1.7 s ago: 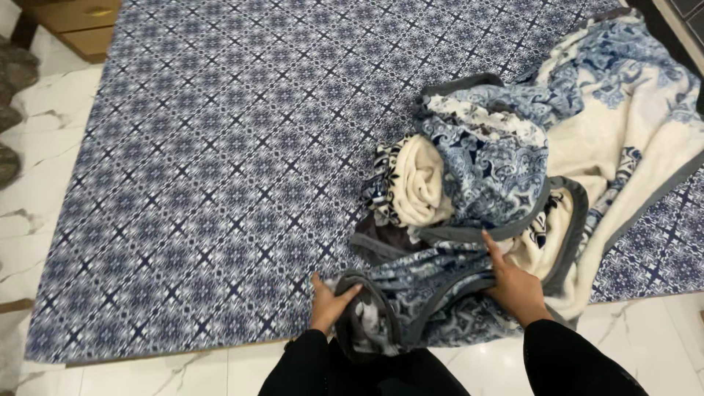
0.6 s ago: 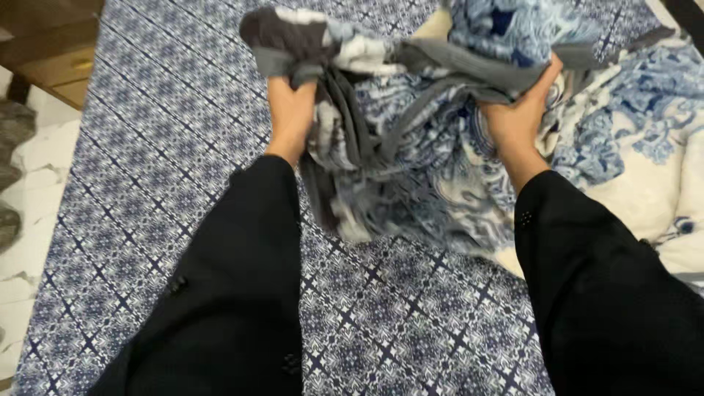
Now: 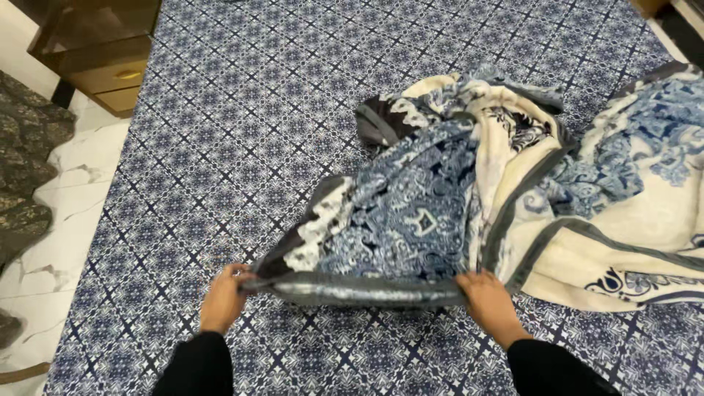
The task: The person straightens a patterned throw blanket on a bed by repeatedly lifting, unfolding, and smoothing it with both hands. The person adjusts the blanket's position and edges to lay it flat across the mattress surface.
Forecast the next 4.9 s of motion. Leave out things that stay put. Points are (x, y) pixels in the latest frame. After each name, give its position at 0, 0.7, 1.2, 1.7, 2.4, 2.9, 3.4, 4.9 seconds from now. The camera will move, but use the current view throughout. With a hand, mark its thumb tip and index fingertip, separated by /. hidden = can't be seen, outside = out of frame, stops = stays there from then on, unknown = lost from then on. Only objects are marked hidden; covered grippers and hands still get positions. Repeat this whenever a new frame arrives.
blue and cream patterned throw blanket: (500, 192) (441, 273) (424, 305) (436, 297) (442, 283) (395, 324) (391, 326) outside
left hand: (247, 293)/(255, 284) (200, 368)/(220, 352) outside outside outside outside outside outside
right hand: (469, 297)/(457, 280) outside outside (387, 358)/(388, 360) (436, 378)/(433, 374) outside outside outside

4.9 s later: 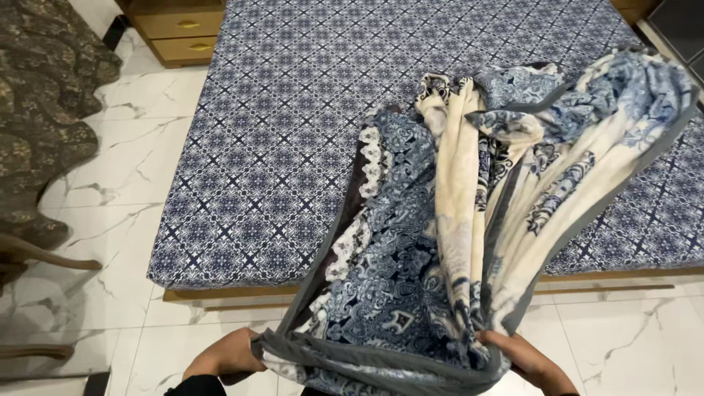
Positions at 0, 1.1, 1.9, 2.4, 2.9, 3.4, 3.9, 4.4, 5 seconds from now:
blue and cream patterned throw blanket: (473, 209) (399, 144) (434, 183) (427, 174) (433, 175) (433, 166) (410, 162) (405, 167) (363, 154)
left hand: (269, 365)/(263, 357) (245, 139)/(224, 132) (321, 242)/(323, 246) (325, 230)/(335, 234) (272, 228)/(290, 237) (337, 258)/(346, 258) (278, 259)/(297, 265) (222, 243)/(222, 232) (222, 269)/(234, 271)
right hand: (484, 336)/(480, 332) (396, 71)/(389, 85) (388, 252)/(386, 262) (382, 252)/(361, 255) (394, 240)/(385, 242) (385, 288)/(363, 287) (384, 248)/(373, 251) (341, 266)/(337, 265) (235, 270)/(243, 271)

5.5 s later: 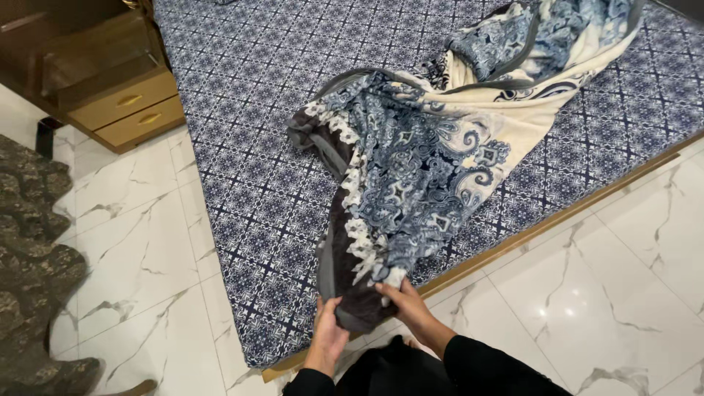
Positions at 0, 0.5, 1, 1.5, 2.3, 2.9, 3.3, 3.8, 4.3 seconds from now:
blue and cream patterned throw blanket: (440, 132) (448, 131) (425, 126) (421, 131) (425, 137) (422, 109) (450, 103) (431, 111) (424, 125)
left hand: (336, 299)/(327, 287) (334, 283)/(342, 285) (334, 274)/(333, 269) (342, 268)/(342, 264) (343, 263)/(340, 257) (339, 243)/(340, 243) (356, 195)/(370, 203) (323, 144)/(338, 151) (281, 162)/(276, 165)
right hand: (375, 286)/(376, 276) (401, 292)/(428, 266) (380, 311)/(381, 297) (384, 316)/(398, 297) (386, 317)/(390, 306) (378, 318)/(389, 309) (396, 306)/(409, 304) (371, 334)/(382, 334) (359, 314)/(379, 316)

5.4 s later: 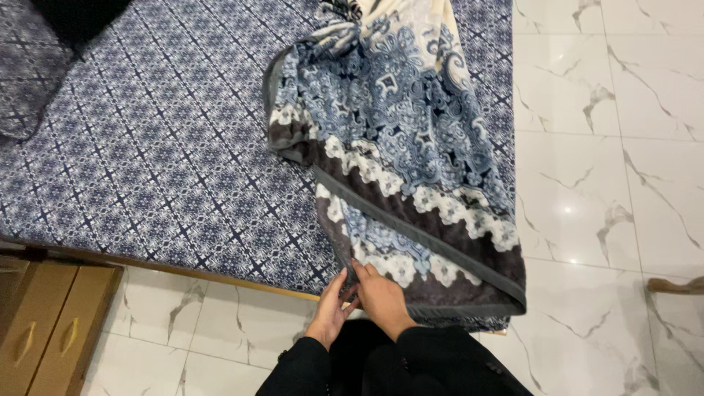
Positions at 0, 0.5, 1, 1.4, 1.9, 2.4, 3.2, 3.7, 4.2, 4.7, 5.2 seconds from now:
blue and cream patterned throw blanket: (385, 121) (387, 105) (378, 100) (395, 114) (405, 124) (401, 143) (385, 135) (388, 118) (392, 123) (384, 136) (385, 138)
left hand: (342, 275)/(349, 272) (329, 227)/(339, 227) (297, 176)/(323, 176) (230, 190)/(227, 184) (233, 228)/(219, 224) (199, 197)/(196, 196) (227, 179)/(232, 187) (214, 218)/(212, 222) (248, 223)/(242, 236) (297, 250)/(297, 263) (337, 245)/(339, 257)
right hand: (359, 287)/(354, 260) (386, 283)/(382, 279) (392, 278)/(390, 277) (374, 284)/(376, 290) (383, 294)/(385, 295) (454, 225)/(445, 230) (598, 245)/(589, 244) (589, 261)/(590, 260) (581, 279)/(587, 279) (543, 267)/(540, 278) (487, 264)/(505, 280)

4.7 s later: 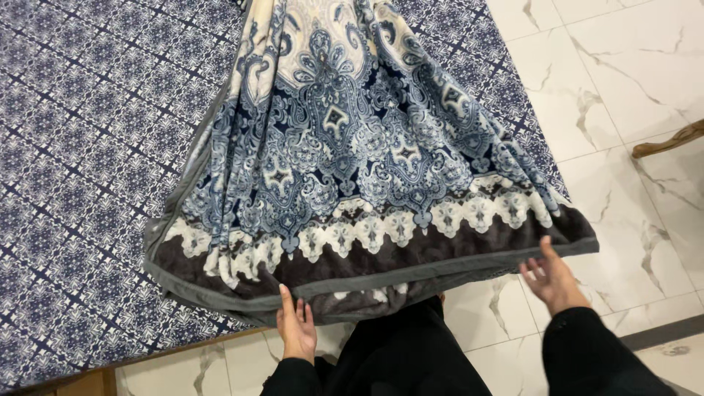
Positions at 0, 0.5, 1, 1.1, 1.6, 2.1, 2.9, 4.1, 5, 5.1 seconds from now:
blue and cream patterned throw blanket: (347, 143) (347, 144) (351, 137) (352, 136) (355, 136) (342, 152) (247, 35) stops
left hand: (283, 291)/(287, 301) (326, 275)/(332, 284) (326, 275)/(334, 275) (324, 264)/(335, 269) (332, 301)/(339, 317) (356, 326)/(364, 348) (522, 338)/(514, 312) outside outside outside
right hand: (546, 238)/(542, 245) (490, 250)/(509, 257) (472, 240)/(470, 248) (470, 242)/(467, 249) (471, 282)/(467, 283) (495, 284)/(515, 281) (623, 346)/(642, 325) outside outside outside

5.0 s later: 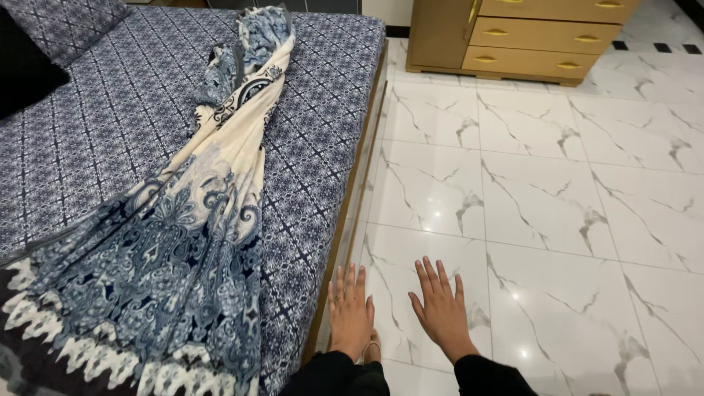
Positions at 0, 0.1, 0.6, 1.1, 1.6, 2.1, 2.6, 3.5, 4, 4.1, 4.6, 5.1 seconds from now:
blue and cream patterned throw blanket: (198, 204) (198, 204) (198, 204) (198, 204) (198, 204) (198, 204) (198, 204) (261, 73) (274, 63) (279, 55) (285, 47) (303, 17)
left hand: (370, 298)/(360, 267) (368, 268)/(359, 239) (366, 179)/(357, 156) (371, 136)/(360, 115) (363, 102)/(351, 84) (334, 74)/(322, 60) (312, 62)/(300, 52) (316, 66)/(313, 70) (325, 56)/(320, 57) (325, 51)/(319, 51) (365, 33)/(347, 49) (349, 5)/(347, 13)
right hand: (411, 295)/(420, 263) (406, 263)/(413, 233) (413, 174)/(420, 151) (404, 118)/(406, 98) (381, 82)/(374, 64) (355, 61)/(347, 47) (337, 54)/(328, 46) (318, 53)/(304, 51) (344, 52)/(335, 55) (352, 48)/(339, 46) (351, 30)/(352, 40) (349, 16)/(351, 28)

